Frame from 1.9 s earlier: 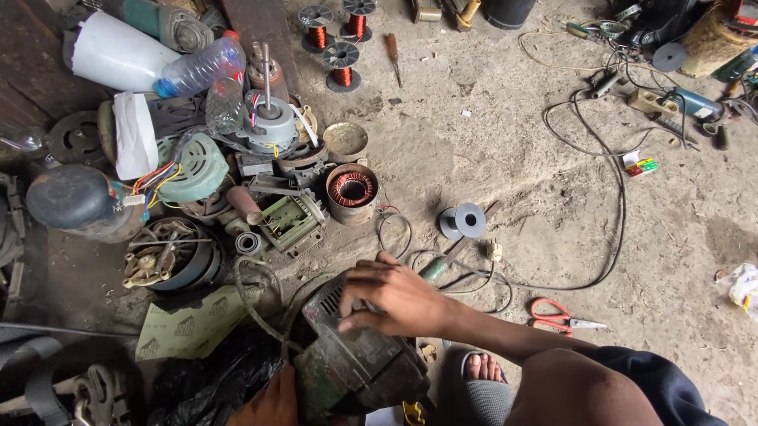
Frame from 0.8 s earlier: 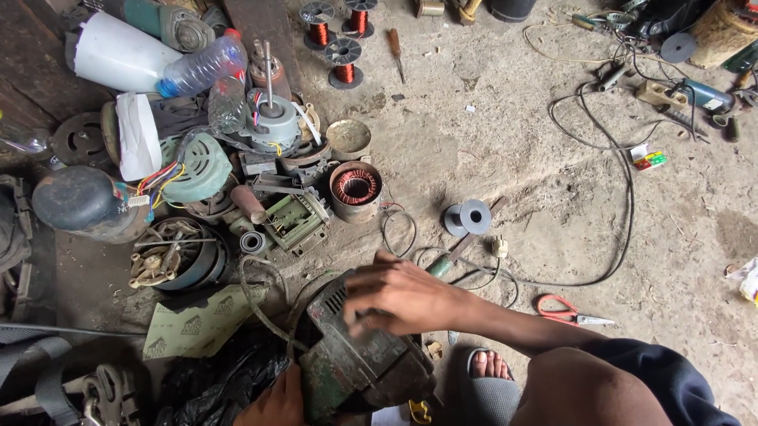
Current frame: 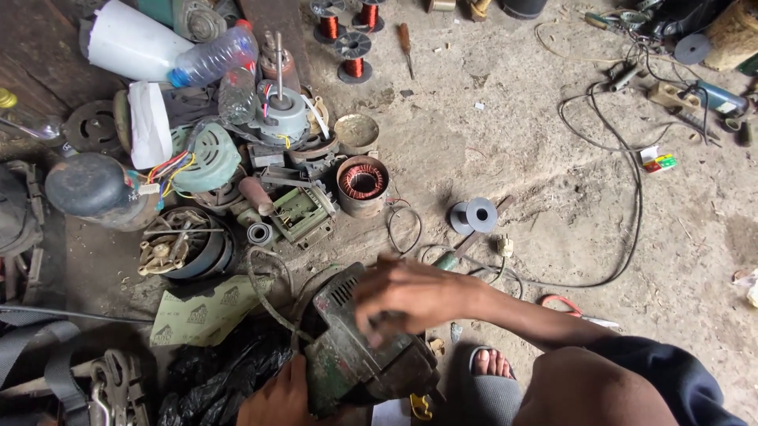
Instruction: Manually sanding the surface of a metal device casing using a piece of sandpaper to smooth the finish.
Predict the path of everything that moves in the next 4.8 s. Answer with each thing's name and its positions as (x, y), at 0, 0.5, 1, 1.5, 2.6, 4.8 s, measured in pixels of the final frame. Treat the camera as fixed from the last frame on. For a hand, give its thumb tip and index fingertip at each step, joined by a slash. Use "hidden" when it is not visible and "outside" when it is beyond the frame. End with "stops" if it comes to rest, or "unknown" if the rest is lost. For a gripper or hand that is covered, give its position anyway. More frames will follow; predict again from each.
small piece of sandpaper: (379, 319) (380, 317) (369, 307) (388, 233) (369, 257) (382, 300)
green-grey metal power drill casing: (365, 343) (365, 340) (363, 342) (357, 339) (365, 327) (364, 335)
left hand: (352, 409)/(296, 360) (343, 404)/(295, 359) (329, 407)/(294, 360) (294, 391)/(290, 360) (306, 362)/(296, 357) (359, 390)/(297, 344)
right hand: (375, 343)/(372, 335) (375, 348)/(370, 331) (361, 320)/(365, 307) (379, 213)/outside (373, 258)/(346, 250) (373, 310)/(370, 304)

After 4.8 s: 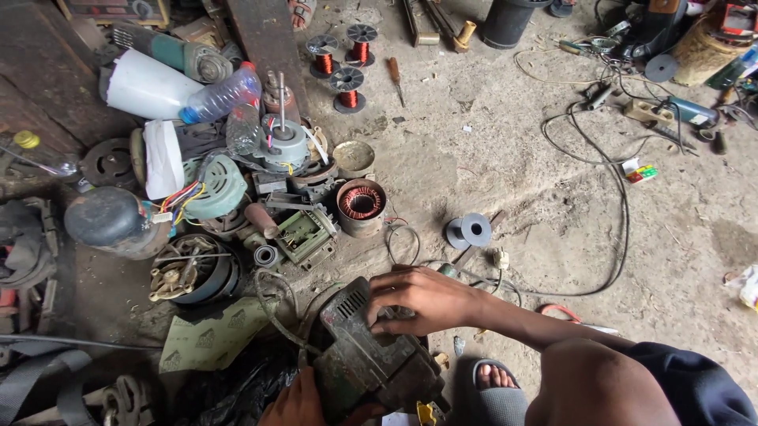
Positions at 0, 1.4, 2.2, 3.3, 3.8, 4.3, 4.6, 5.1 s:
small piece of sandpaper: (388, 315) (371, 323) (377, 320) (365, 322) (353, 327) (344, 315) (354, 326) (381, 321)
left hand: (370, 409)/(306, 365) (380, 408)/(309, 375) (377, 412)/(312, 380) (372, 404)/(306, 379) (365, 407)/(296, 377) (348, 364)/(292, 340) (358, 347)/(330, 328) (363, 350)/(357, 326)
right hand: (380, 325)/(377, 319) (389, 337)/(377, 313) (386, 323)/(373, 312) (375, 336)/(356, 320) (373, 343)/(350, 323) (360, 324)/(343, 305) (375, 347)/(362, 318) (397, 335)/(387, 320)

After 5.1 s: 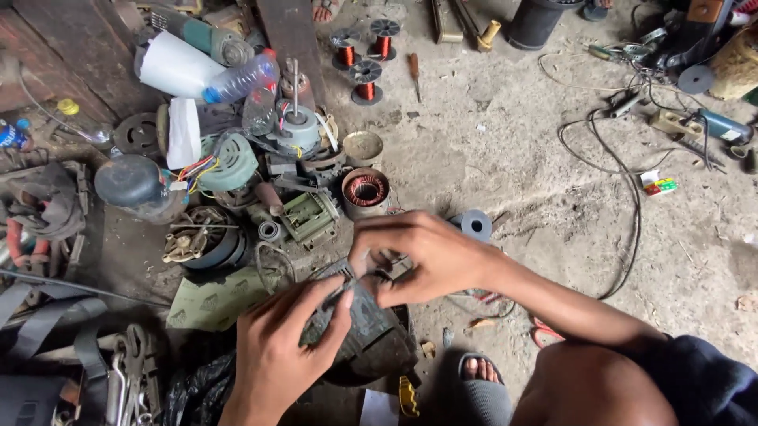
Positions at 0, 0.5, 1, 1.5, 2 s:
small piece of sandpaper: (361, 272) (353, 294) (343, 290) (342, 295) (413, 236)
left hand: (341, 295)/(337, 271) (339, 300)/(328, 270) (315, 308)/(323, 306) (328, 319)/(322, 305) (331, 383)/(277, 326)
right hand: (374, 287)/(367, 273) (372, 273)/(365, 261) (367, 269)/(363, 239) (362, 288)/(359, 270) (428, 235)/(425, 227)

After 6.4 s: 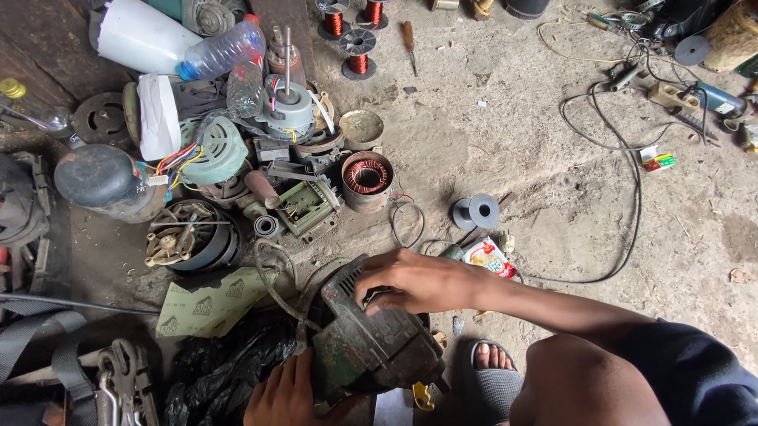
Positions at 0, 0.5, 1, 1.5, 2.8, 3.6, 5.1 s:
small piece of sandpaper: (377, 295) (381, 284) (388, 305) (381, 293) (371, 309) (370, 311) (362, 303)
green-grey metal power drill casing: (372, 335) (376, 331) (374, 331) (378, 338) (371, 347) (367, 350) (364, 350)
left hand: (361, 399)/(307, 355) (361, 398)/(309, 355) (367, 388)/(309, 353) (359, 390)/(310, 367) (354, 389)/(303, 356) (348, 392)/(304, 367) (346, 395)/(299, 350)
right hand: (375, 310)/(358, 300) (378, 306)/(368, 297) (375, 321)/(382, 308) (376, 308)/(369, 298) (374, 326)/(356, 302) (363, 317)/(374, 303) (366, 311)/(371, 297)

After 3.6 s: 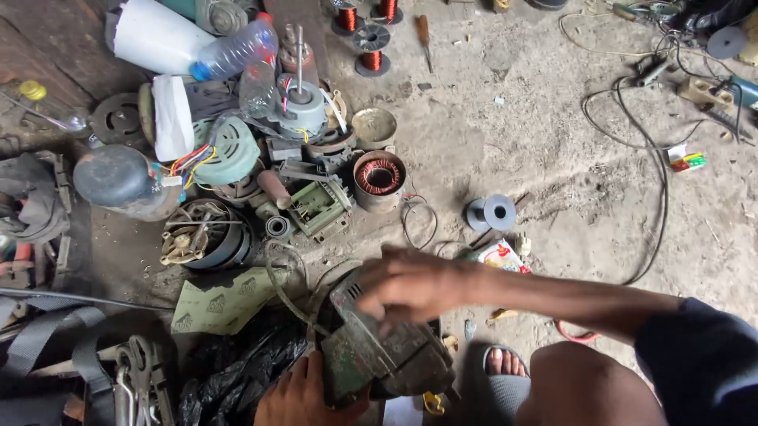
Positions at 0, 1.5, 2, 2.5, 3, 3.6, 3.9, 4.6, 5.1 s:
small piece of sandpaper: (379, 310) (372, 302) (372, 304) (376, 320) (376, 320) (374, 282) (379, 288) (384, 277) (382, 309)
green-grey metal power drill casing: (379, 344) (376, 345) (375, 344) (373, 347) (375, 348) (379, 344) (383, 330) stops
left hand: (361, 385)/(318, 360) (359, 387)/(313, 344) (359, 386)/(316, 353) (357, 385)/(318, 353) (356, 386)/(319, 353) (363, 391)/(314, 359) (371, 387)/(319, 358) (375, 391)/(318, 356) (368, 378)/(315, 359)
right hand: (372, 315)/(383, 302) (375, 310)/(380, 297) (382, 326)/(379, 304) (375, 321)/(378, 313) (371, 325)/(367, 310) (380, 317)/(375, 304) (389, 304)/(379, 307) (397, 309)/(383, 308) (386, 322)/(382, 305)

